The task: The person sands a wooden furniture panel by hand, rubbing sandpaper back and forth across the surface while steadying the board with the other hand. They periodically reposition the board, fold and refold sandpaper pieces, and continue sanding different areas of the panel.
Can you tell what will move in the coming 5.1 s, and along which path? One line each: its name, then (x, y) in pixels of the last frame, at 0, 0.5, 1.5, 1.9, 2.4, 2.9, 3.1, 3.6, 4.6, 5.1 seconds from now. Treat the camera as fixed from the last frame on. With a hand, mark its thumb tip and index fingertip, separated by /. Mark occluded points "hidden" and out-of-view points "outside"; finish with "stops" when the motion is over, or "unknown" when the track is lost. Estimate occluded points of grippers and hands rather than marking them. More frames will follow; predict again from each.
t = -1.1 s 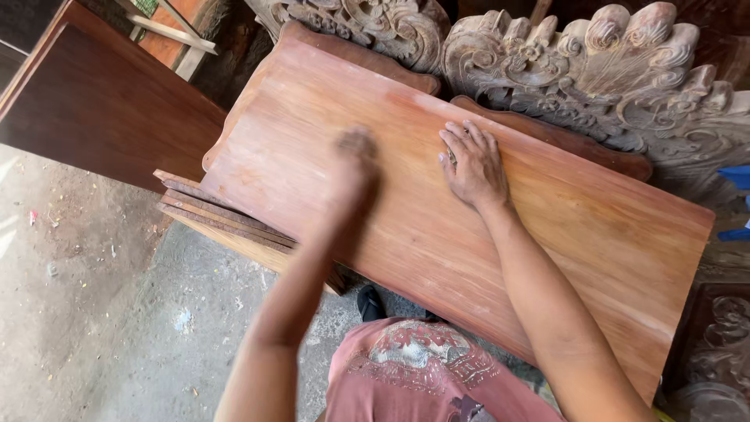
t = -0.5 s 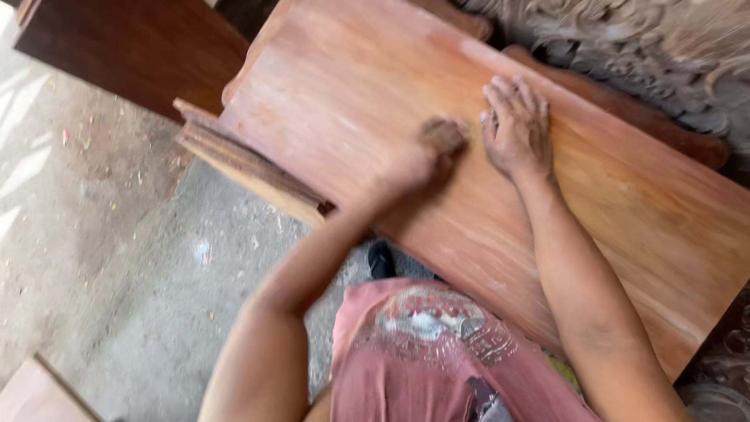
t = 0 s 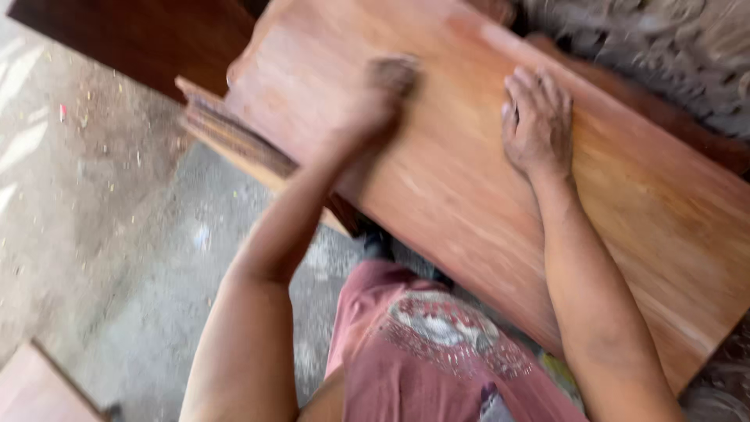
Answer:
folded sandpaper piece: (398, 70) (382, 28) outside (502, 55) (466, 61) (331, 19) (406, 66) (324, 22) (406, 17) (449, 15)
left hand: (404, 88)/(413, 63) (390, 45)/(393, 39) (402, 9)/outside (485, 69)/(511, 48) (457, 85)/(479, 71) (348, 51)/(358, 23) (384, 69)/(384, 38) (335, 56)/(336, 28) (409, 34)/(409, 17) (437, 29)/(438, 17)
right hand: (505, 109)/(509, 82) (538, 108)/(541, 91) (563, 114)/(568, 89) (567, 118)/(568, 100) (571, 123)/(569, 108) (590, 129)/(585, 115) (593, 129)/(588, 113) (592, 130)/(589, 112) (592, 133)/(589, 114) (587, 136)/(585, 117)

